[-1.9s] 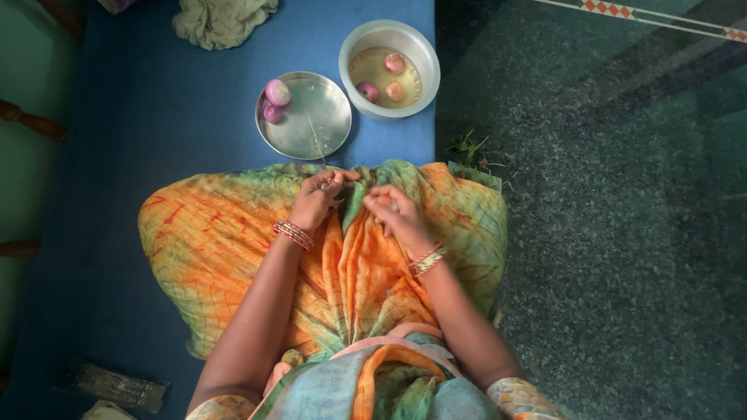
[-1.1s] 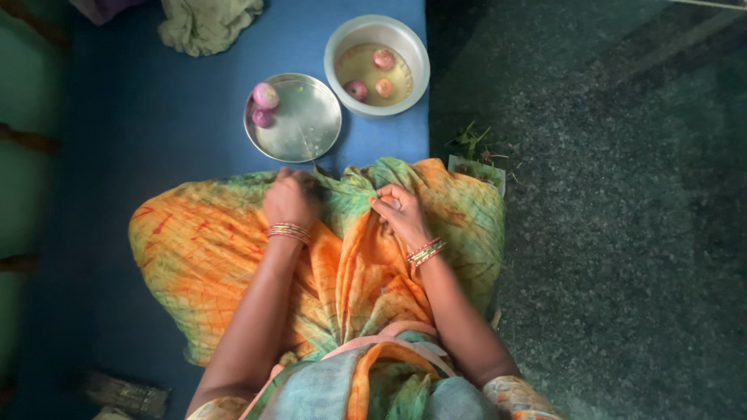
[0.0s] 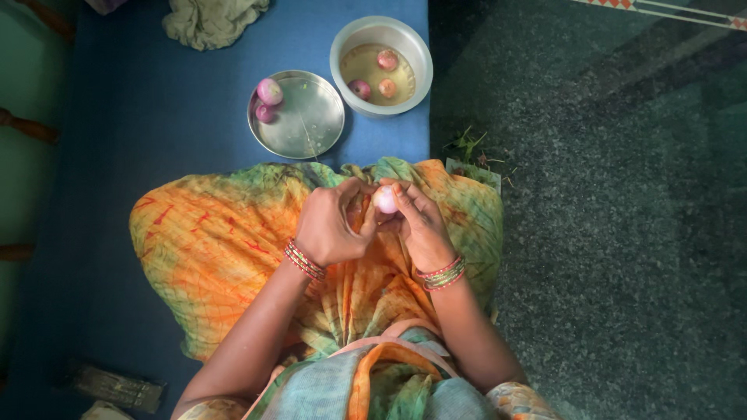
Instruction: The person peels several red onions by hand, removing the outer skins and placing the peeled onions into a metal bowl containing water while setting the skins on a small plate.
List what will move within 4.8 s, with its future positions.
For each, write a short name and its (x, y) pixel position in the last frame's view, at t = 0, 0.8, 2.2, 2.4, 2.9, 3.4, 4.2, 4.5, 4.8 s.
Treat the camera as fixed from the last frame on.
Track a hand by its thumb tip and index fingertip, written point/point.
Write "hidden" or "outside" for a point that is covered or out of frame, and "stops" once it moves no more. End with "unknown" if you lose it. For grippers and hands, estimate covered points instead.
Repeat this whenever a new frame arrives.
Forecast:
bunch of onion skins: hidden (342, 212) hidden (327, 189) (344, 209) hidden hidden (322, 178) (325, 216)
left hand: (373, 215)/(370, 193) (371, 205)/(366, 192) (362, 206)/(355, 185) (350, 180)/(345, 174) (366, 208)/(360, 198) (367, 206)/(363, 196) (370, 195)/(359, 187) (339, 171)/(339, 177) (327, 193)/(318, 204)
right hand: (400, 191)/(383, 185) (404, 189)/(383, 180) (382, 204)/(383, 177) (390, 203)/(382, 177) (383, 206)/(380, 173) (386, 205)/(384, 175) (382, 204)/(386, 173) (394, 211)/(380, 181) (395, 202)/(386, 176)

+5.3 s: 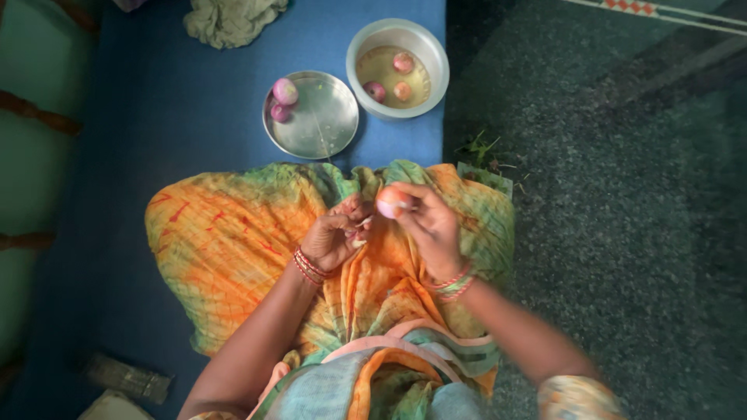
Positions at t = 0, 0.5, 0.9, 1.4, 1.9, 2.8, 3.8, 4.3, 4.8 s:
small partly peeled red onion: (392, 202) (480, 259) (408, 202) (579, 265) (498, 236) (379, 193) (372, 194) (342, 168) (344, 162)
bunch of onion skins: (355, 232) (345, 240) (344, 232) (348, 227) hidden hidden hidden (342, 202) (347, 193)
left hand: (353, 225)/(349, 208) (343, 226)/(339, 224) (346, 212)/(341, 219) (352, 203)/(345, 218) (357, 184)/(368, 195) (350, 185)/(367, 208) (379, 215)/(379, 183) (319, 163)/(362, 155) (321, 158)/(360, 150)
right hand: (395, 211)/(396, 187) (479, 240)/(473, 234) (384, 202)/(391, 199) (533, 269)/(530, 266) (391, 203)/(389, 196) (368, 206)/(387, 176) (386, 170)/(393, 166) (357, 208)/(357, 203) (355, 208)/(355, 189)

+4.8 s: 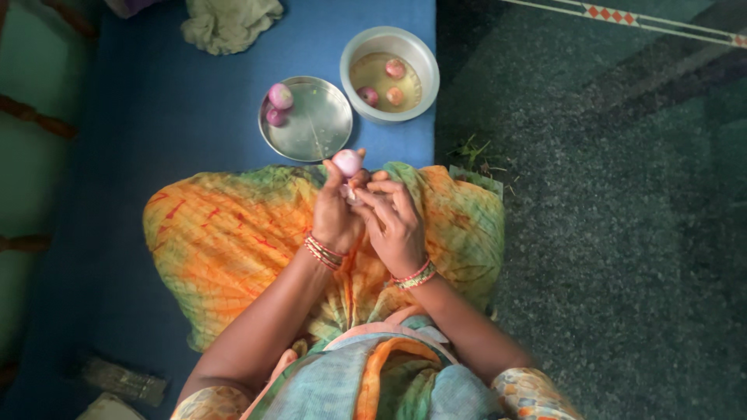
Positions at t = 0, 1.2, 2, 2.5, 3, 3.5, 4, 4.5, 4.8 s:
small partly peeled red onion: (347, 163) (383, 157) (294, 129) (318, 134) (339, 150) (345, 174) (348, 185) (351, 189) (343, 174)
bunch of onion skins: (349, 194) (389, 180) (383, 66) stops
left hand: (325, 159)/(362, 152) (360, 148)/(401, 149) (275, 126)/(306, 117) (310, 139)/(316, 115) (348, 167)/(327, 145) (338, 179)/(345, 153) (348, 194)/(352, 172) (352, 202)/(351, 174) (340, 181)/(342, 161)
right hand: (357, 208)/(358, 189) (390, 177)/(395, 171) (418, 58)/(424, 53) (437, 79)/(430, 80) (347, 167)/(348, 138) (359, 183)/(358, 157) (361, 197)/(355, 172) (359, 201)/(359, 178) (362, 187)/(358, 160)

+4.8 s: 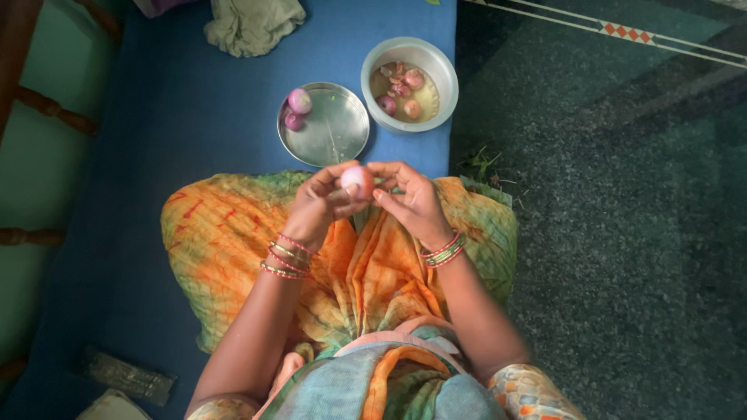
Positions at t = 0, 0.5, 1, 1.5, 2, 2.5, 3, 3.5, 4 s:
small partly peeled red onion: (357, 182) (352, 149) (338, 138) (339, 141) (348, 140) (365, 144) (349, 142) (343, 138) (343, 150)
left hand: (354, 189)/(356, 169) (334, 148)/(328, 139) (339, 139)/(333, 125) (334, 138)/(333, 134) (331, 133)/(326, 129) (315, 137)/(314, 129) (344, 149)/(341, 141) (340, 143)/(334, 131) (340, 142)/(337, 141)
right hand: (376, 195)/(373, 169) (360, 156)/(357, 136) (348, 134)/(345, 123) (348, 137)/(346, 126) (348, 134)/(346, 134) (372, 143)/(363, 137) (354, 149)/(355, 130) (353, 137)/(352, 127) (350, 141)/(349, 138)

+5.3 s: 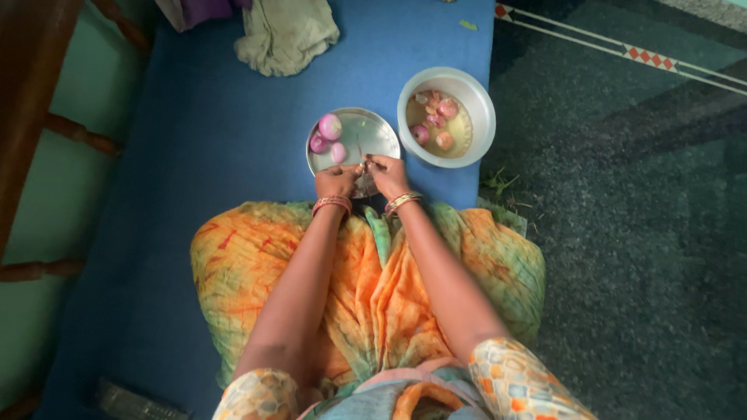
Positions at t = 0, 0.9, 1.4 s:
left hand: (360, 165)/(358, 166) (343, 155)/(362, 149) (372, 168)/(368, 151)
right hand: (369, 164)/(367, 157) (411, 153)/(406, 144) (379, 161)/(373, 152)

